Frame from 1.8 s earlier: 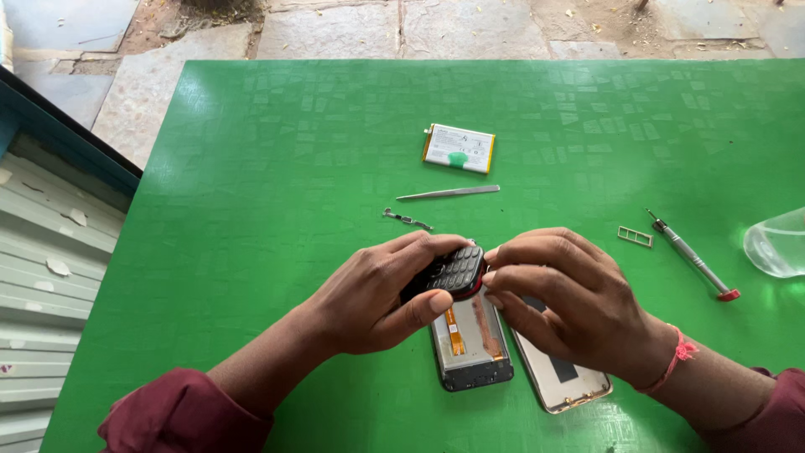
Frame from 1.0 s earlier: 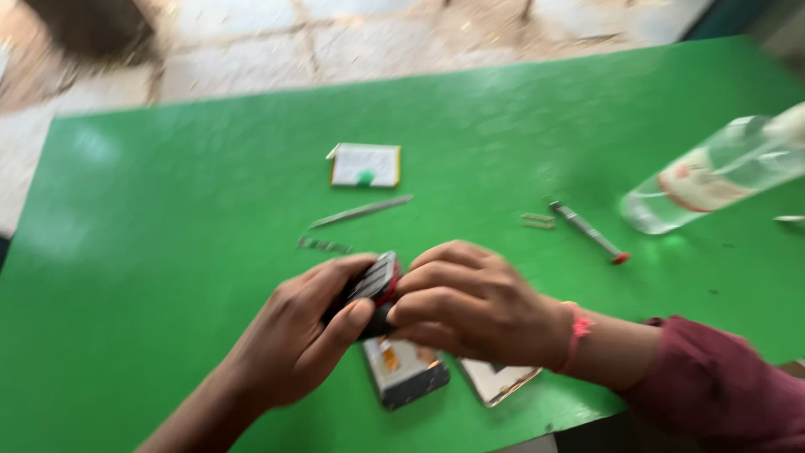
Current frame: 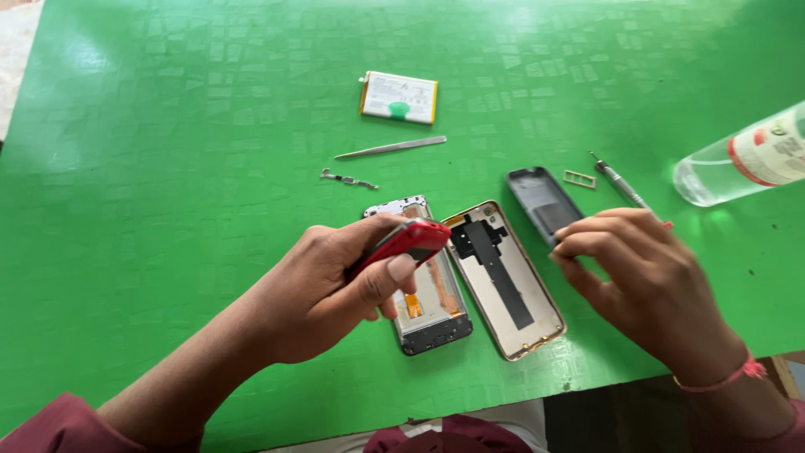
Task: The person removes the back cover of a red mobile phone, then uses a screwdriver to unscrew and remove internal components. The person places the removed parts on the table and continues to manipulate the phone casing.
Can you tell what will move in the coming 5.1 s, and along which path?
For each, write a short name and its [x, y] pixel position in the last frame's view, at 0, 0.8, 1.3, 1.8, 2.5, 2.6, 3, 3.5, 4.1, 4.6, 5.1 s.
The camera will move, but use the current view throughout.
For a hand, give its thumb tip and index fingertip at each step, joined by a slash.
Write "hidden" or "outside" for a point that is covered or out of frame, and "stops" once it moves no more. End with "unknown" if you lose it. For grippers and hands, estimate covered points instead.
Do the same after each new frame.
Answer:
red keypad mobile phone: [402, 247] [402, 244] [408, 221] [388, 199] [462, 218] [464, 217] [432, 188] [484, 209] [517, 250] [493, 197] [391, 147]
black phone back cover: [547, 208] [524, 210] stops
small black and orange battery: hidden [420, 250] [436, 225] [396, 231] hidden hidden hidden hidden hidden hidden [522, 146]
left hand: [411, 265]/[430, 242] [400, 267]/[404, 215] [381, 243]/[391, 173] [365, 200]/[398, 152] [447, 238]/[473, 196] [446, 243]/[469, 199] [411, 221]/[436, 159] [476, 243]/[495, 176] [500, 278]/[522, 214] [483, 233]/[494, 160] [377, 175]/[383, 108]
right hand: [558, 261]/[568, 251] [467, 249]/[460, 187] [451, 269]/[446, 182] [454, 258]/[451, 203] [474, 282]/[469, 235] [471, 281]/[467, 234] [479, 248]/[484, 200] [491, 232]/[460, 182] [496, 243]/[457, 194] [491, 222]/[462, 179] [540, 143]/[527, 119]

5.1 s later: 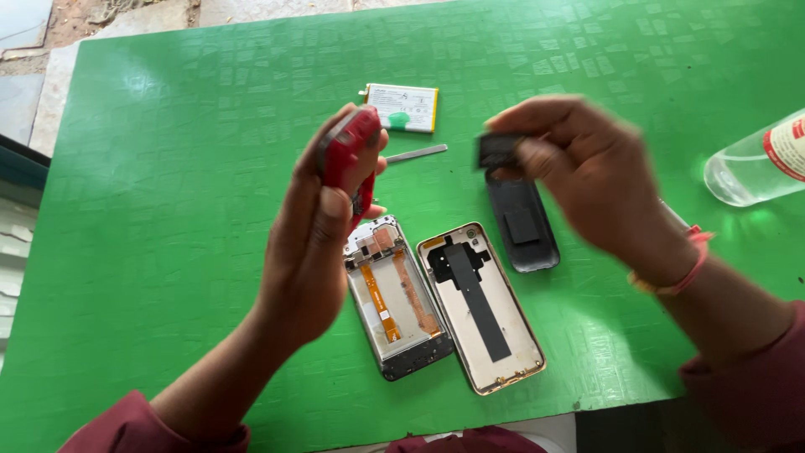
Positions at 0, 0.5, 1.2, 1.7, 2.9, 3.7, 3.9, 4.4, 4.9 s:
red keypad mobile phone: [353, 164] [356, 199] [358, 202] [376, 232] [335, 225] [290, 280] [297, 297] [342, 242] [369, 242]
small black and orange battery: [503, 151] [544, 137] [539, 141] [530, 151] stops
silver screwdriver with red cap: [674, 218] hidden hidden hidden hidden hidden hidden [524, 216] [504, 231]
left hand: [336, 194]/[346, 124] [314, 180]/[363, 144] [317, 182]/[369, 148] [338, 197]/[395, 183] [289, 176]/[379, 170] [256, 207]/[322, 212] [260, 226]/[327, 227] [287, 179]/[362, 159] [325, 188]/[387, 162]
right hand: [524, 147]/[508, 123] [548, 123]/[534, 117] [542, 130]/[530, 118] [529, 141]/[524, 123] [694, 232]/[708, 231] [720, 245]/[733, 240] [702, 252]/[713, 243] [554, 221]/[564, 199] [531, 224]/[525, 210]

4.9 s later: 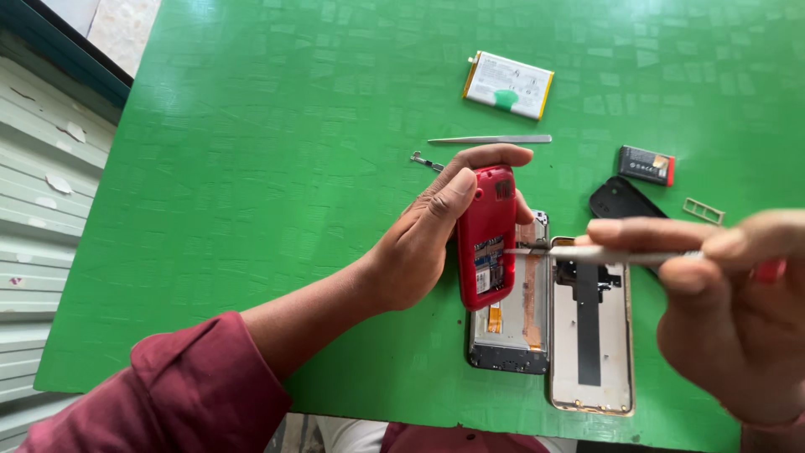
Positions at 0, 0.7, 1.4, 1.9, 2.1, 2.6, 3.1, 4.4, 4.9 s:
red keypad mobile phone: [487, 235] [495, 238] [494, 221] [492, 229] [490, 227] [494, 226] [496, 229] stops
silver screwdriver with red cap: [635, 257] [573, 294] [560, 284] [566, 275] [552, 277] [576, 277] [572, 281] [585, 281] [584, 276]
left hand: [462, 172]/[521, 157] [474, 178]/[528, 163] [473, 169]/[515, 160] [469, 174]/[508, 158] [466, 173]/[507, 156] [482, 188]/[516, 144] stops
right hand: [676, 258]/[670, 241] [593, 310]/[597, 297] [550, 306]/[581, 287] [551, 296]/[582, 278] [557, 313]/[577, 311] [567, 287]/[592, 267] [580, 306]/[608, 289] [593, 305]/[627, 283] [575, 284]/[619, 247]

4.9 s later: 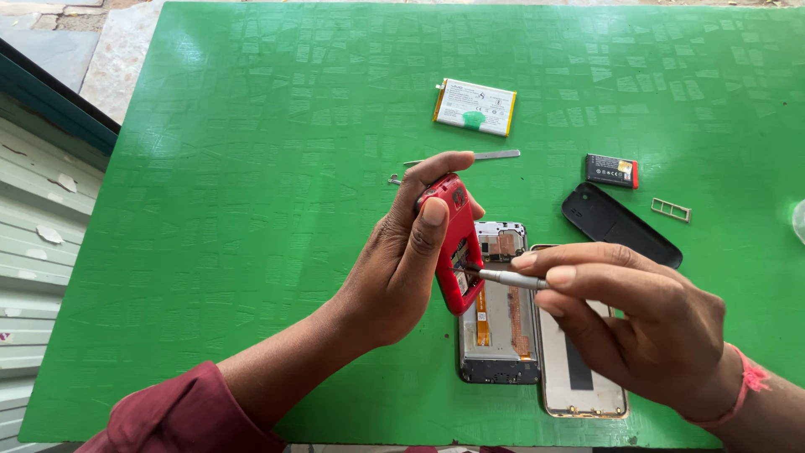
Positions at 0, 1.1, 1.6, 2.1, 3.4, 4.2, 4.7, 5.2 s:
red keypad mobile phone: [458, 244] [400, 223] [295, 239] hidden [447, 309] [446, 316] [439, 319] [433, 291]
silver screwdriver with red cap: [538, 283] [579, 228] [574, 218] [567, 224] [534, 285] [520, 279] [526, 286] [534, 275]
left hand: [434, 205]/[464, 160] [444, 221]/[447, 212] [433, 226]/[428, 214] [439, 206]/[419, 173] [437, 223]/[500, 215] [447, 227]/[501, 224] [438, 241]/[484, 232] [432, 230]/[478, 217]
right hand: [533, 292]/[563, 253] [597, 232]/[633, 198] [585, 220]/[613, 187] [580, 230]/[605, 196] [550, 310]/[579, 277] [547, 306]/[568, 289] [547, 316]/[560, 306] [547, 314]/[563, 301]

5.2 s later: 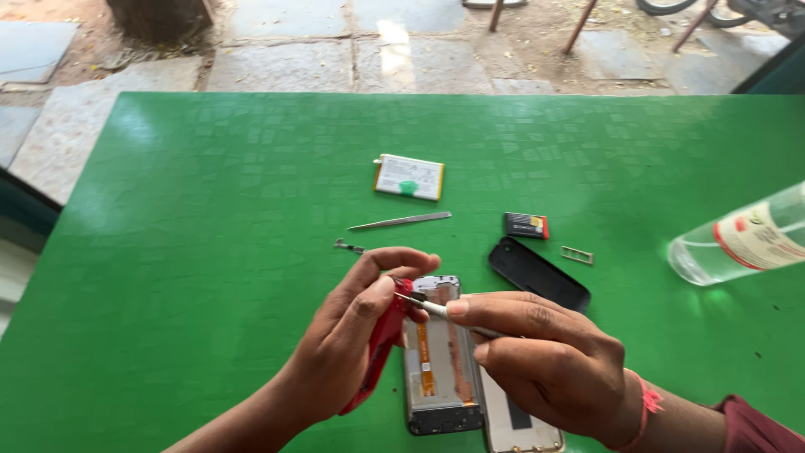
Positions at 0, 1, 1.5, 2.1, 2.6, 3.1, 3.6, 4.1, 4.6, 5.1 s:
red keypad mobile phone: [381, 342] [395, 333] [391, 323] [380, 312] [349, 292] [349, 249] [325, 269] [362, 321] [369, 321] [378, 323]
silver screwdriver with red cap: [465, 321] [486, 309] [479, 300] [501, 299] [490, 288] [488, 278] [489, 283] [480, 302] [472, 302] [469, 298]
left hand: [377, 284]/[419, 269] [391, 282]/[440, 268] [387, 275]/[433, 262] [376, 269]/[413, 263] [394, 277]/[385, 267] [372, 274]/[372, 250] [357, 244]/[366, 226] [365, 266]/[393, 275] [376, 268]/[400, 273] [386, 272]/[408, 267]
right hand: [480, 356]/[490, 343] [490, 355]/[518, 312] [490, 310]/[508, 288] [521, 310]/[522, 292] [512, 297]/[520, 269] [500, 283]/[512, 258] [507, 285]/[518, 264] [503, 324]/[519, 298] [487, 323]/[502, 301] [473, 320]/[486, 298]

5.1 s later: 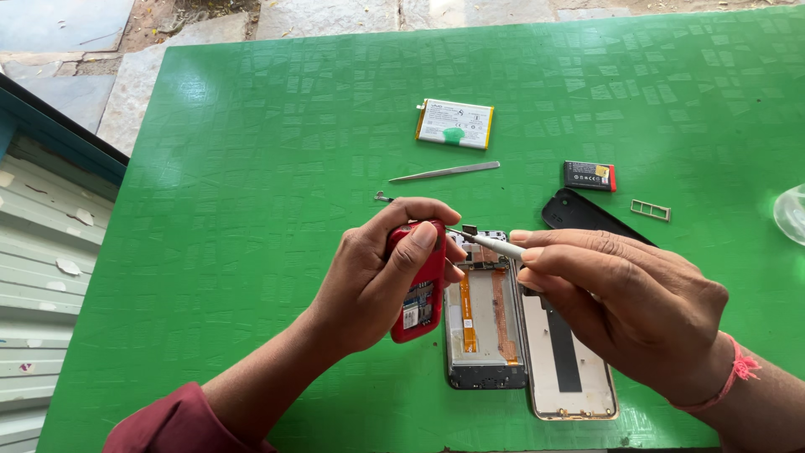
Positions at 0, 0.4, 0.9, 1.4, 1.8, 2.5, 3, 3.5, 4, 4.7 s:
red keypad mobile phone: [420, 281] [421, 283] [418, 281] [421, 282] [437, 303] [436, 308] [433, 303] [419, 292] [411, 298] [420, 307]
silver screwdriver with red cap: [518, 253] [517, 254] [506, 253] [504, 252] [506, 253] [542, 252] [545, 252] [559, 244] [560, 251] [528, 265]
left hand: [428, 227]/[451, 224] [428, 228]/[455, 226] [420, 224]/[453, 223] [423, 228]/[455, 222] [429, 231]/[469, 228] [431, 234]/[472, 234] [427, 232]/[467, 229] [416, 224]/[449, 221] [424, 239]/[452, 241] [428, 246]/[464, 245]
right hand: [523, 277]/[538, 253] [525, 280]/[542, 259] [528, 288]/[533, 267] [524, 298]/[536, 278] [533, 291]/[549, 267] [525, 260]/[561, 216] [533, 275]/[568, 222] [568, 254]/[595, 215] [574, 256]/[603, 220] [537, 280]/[563, 243]

